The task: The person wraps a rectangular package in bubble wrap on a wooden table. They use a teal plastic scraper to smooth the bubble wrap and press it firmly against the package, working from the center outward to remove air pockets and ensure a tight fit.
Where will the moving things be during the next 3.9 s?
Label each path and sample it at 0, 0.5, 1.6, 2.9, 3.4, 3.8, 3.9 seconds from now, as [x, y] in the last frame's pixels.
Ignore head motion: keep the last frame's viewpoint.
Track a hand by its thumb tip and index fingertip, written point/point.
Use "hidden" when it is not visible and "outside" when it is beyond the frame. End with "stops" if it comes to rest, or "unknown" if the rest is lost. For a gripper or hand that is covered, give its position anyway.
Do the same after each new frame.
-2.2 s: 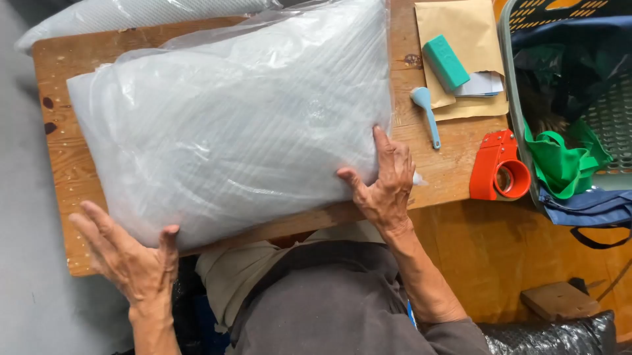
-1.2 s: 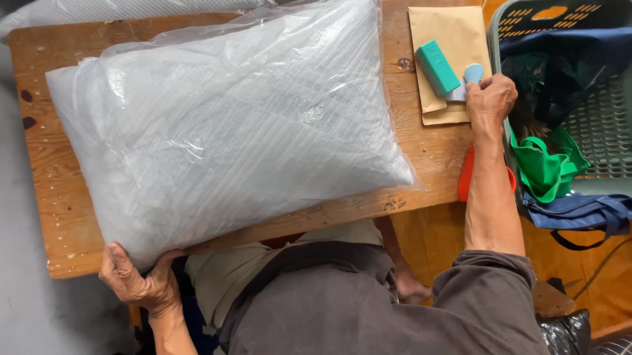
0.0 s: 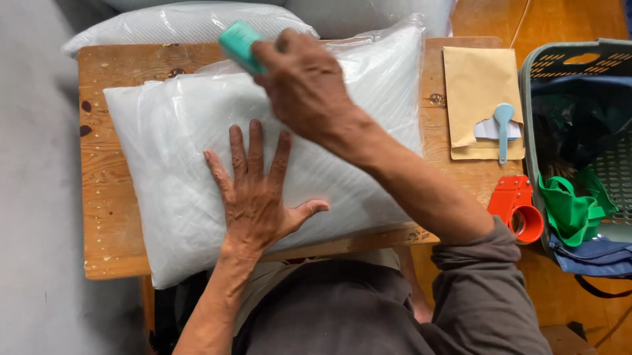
white pillow in clear plastic wrap: [265, 148] [266, 164] [284, 158] [274, 149] [281, 145] stops
teal block scraper: [249, 51] [390, 44] [425, 40] [389, 65] [280, 95] [398, 33] [306, 83]
left hand: [335, 207]/[286, 134] [337, 220]/[290, 149] [331, 210]/[287, 143] [278, 183]/[242, 100] [276, 188]/[241, 106] [276, 182]/[239, 101] [277, 185]/[237, 102]
right hand: [258, 77]/[260, 53] [408, 50]/[409, 46] [424, 55]/[427, 21] [383, 78]/[390, 61] [294, 104]/[285, 91] [393, 46]/[403, 24] [315, 107]/[310, 77]

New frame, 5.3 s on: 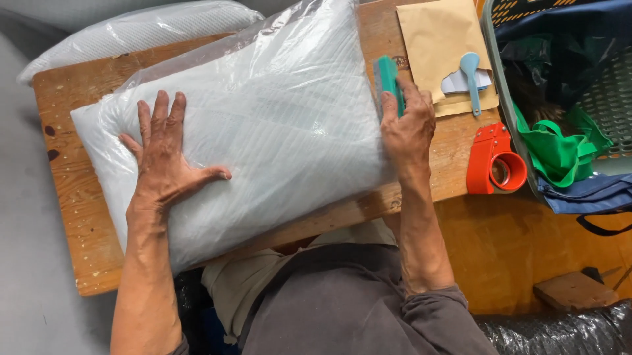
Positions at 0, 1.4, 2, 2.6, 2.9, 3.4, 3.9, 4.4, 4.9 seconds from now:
white pillow in clear plastic wrap: [242, 133] [246, 140] [232, 142] [238, 140] [229, 142] [232, 142] [236, 139] [231, 145] [234, 141]
teal block scraper: [389, 84] [241, 185] [386, 131] [302, 168] [415, 141] [369, 163] [274, 205] [416, 120] [435, 180]
left hand: [232, 175]/[181, 95] [256, 226]/[214, 130] [259, 226]/[216, 133] [248, 230]/[206, 126] [250, 231]/[209, 128] [246, 232]/[209, 126] [244, 226]/[206, 124] [247, 232]/[206, 126] [248, 230]/[205, 126]
right hand: [389, 94]/[399, 75] [233, 213]/[234, 183] [388, 139]/[393, 119] [310, 186]/[297, 162] [405, 149]/[437, 122] [356, 173]/[373, 149] [283, 211]/[264, 210] [416, 122]/[435, 91] [430, 187]/[457, 160]

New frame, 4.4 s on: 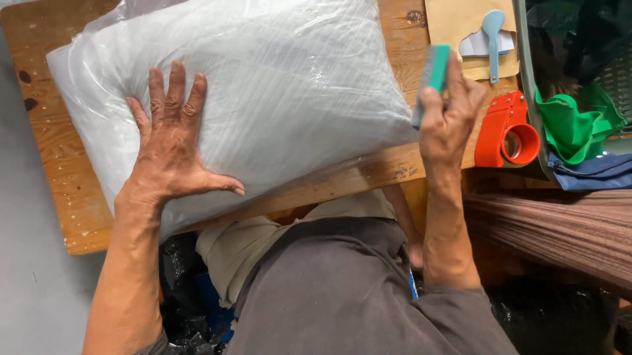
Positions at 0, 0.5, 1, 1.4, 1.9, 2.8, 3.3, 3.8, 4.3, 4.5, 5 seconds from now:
white pillow in clear plastic wrap: [229, 101] [232, 96] [238, 95] [233, 97] [233, 97] [224, 108] [216, 116] [216, 116] [226, 103] [227, 102] [234, 100]
teal block scraper: [433, 83] [447, 150] [262, 115] [443, 99] [264, 121] [230, 200] [440, 136] [226, 103] [123, 100] [90, 107] [101, 159]
left hand: [245, 197]/[201, 77] [247, 195]/[200, 76] [245, 193]/[198, 77] [246, 198]/[201, 78] [288, 140]/[245, 95] [233, 124]/[228, 87] [245, 133]/[225, 107] [272, 118]/[204, 71] [160, 104]/[95, 75] [121, 107]/[48, 89] [136, 156]/[64, 151]
right hand: [433, 86]/[458, 50] [442, 158]/[474, 130] [271, 134]/[258, 104] [432, 110]/[468, 80] [261, 149]/[282, 101] [252, 198]/[240, 186] [415, 146]/[469, 127] [272, 129]/[247, 109] [285, 62]/[274, 38] [286, 60]/[273, 37] [291, 56]/[274, 35]

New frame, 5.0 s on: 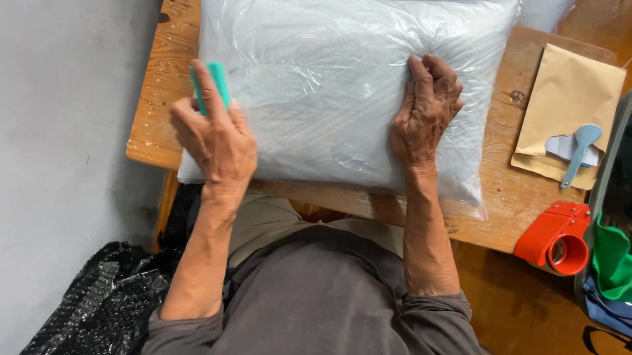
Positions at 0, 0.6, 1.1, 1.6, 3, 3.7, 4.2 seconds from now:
teal block scraper: [211, 89] [214, 126] [263, 158] [294, 170] [337, 82] [364, 120] [393, 212]
left hand: [234, 100]/[195, 69] [234, 136]/[195, 112] [278, 164]/[255, 153] [299, 180]/[294, 163] [333, 101]/[331, 52] [353, 143]/[355, 97] [386, 220]/[409, 207]
right hand: [413, 80]/[410, 56] [412, 77]/[409, 57] [412, 75]/[410, 54] [417, 83]/[413, 61] [363, 74]/[361, 72] [480, 272]/[510, 269] [413, 228]/[401, 238]

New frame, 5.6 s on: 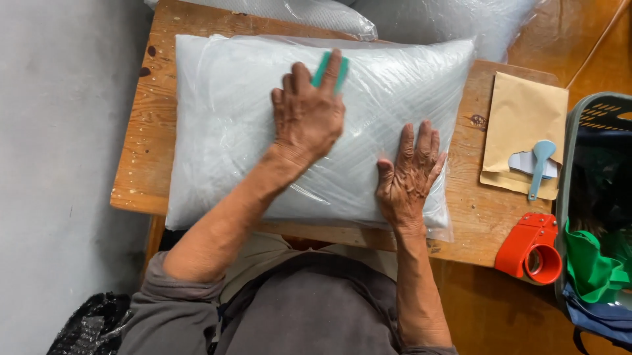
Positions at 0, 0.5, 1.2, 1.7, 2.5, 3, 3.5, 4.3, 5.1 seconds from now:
white pillow in clear plastic wrap: [314, 133] [320, 134] [322, 131] [320, 132] [313, 133] [315, 135] [308, 138] [301, 141] [298, 130]
teal block scraper: [329, 75] [354, 63] [376, 41] [220, 31] [328, 114] [289, 169] [253, 218] [158, 230] [150, 172]
left hand: [340, 96]/[335, 49] [364, 81]/[357, 41] [369, 56]/[368, 42] [216, 39]/[223, 14] [322, 130]/[336, 92] unknown

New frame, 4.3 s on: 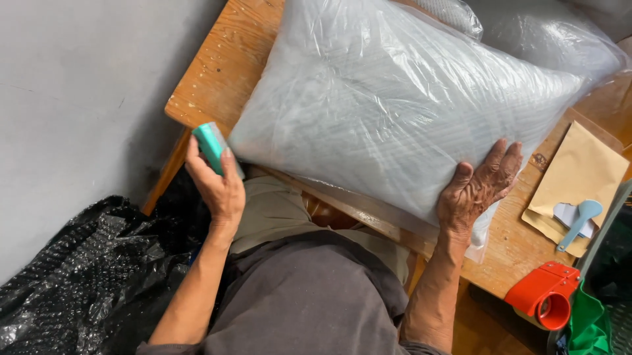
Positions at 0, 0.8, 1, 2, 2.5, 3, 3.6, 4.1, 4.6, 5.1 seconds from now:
white pillow in clear plastic wrap: [395, 113] [398, 101] [400, 102] [415, 119] [428, 91] [430, 93] [414, 75] [419, 79] [423, 77] [418, 76]
teal block scraper: [217, 151] [243, 88] [292, 125] [270, 114] [362, 231] [407, 236] [489, 179] [502, 167] [507, 206] [528, 174]
left hand: [228, 151]/[195, 135] [251, 100]/[227, 71] [290, 136]/[277, 100] [273, 127]/[275, 104] [354, 251]/[359, 218] [395, 257]/[414, 215] [407, 212]/[452, 151] [408, 211]/[450, 153] [415, 208]/[457, 149] [462, 165]/[487, 127]
right hand: [465, 166]/[505, 142] [470, 166]/[507, 141] [467, 156]/[519, 135] [450, 132]/[497, 116] [458, 88]/[493, 43] [417, 250]/[415, 236] [472, 189]/[501, 178] [503, 179]/[516, 164] [491, 212]/[527, 213] [509, 180]/[536, 178]

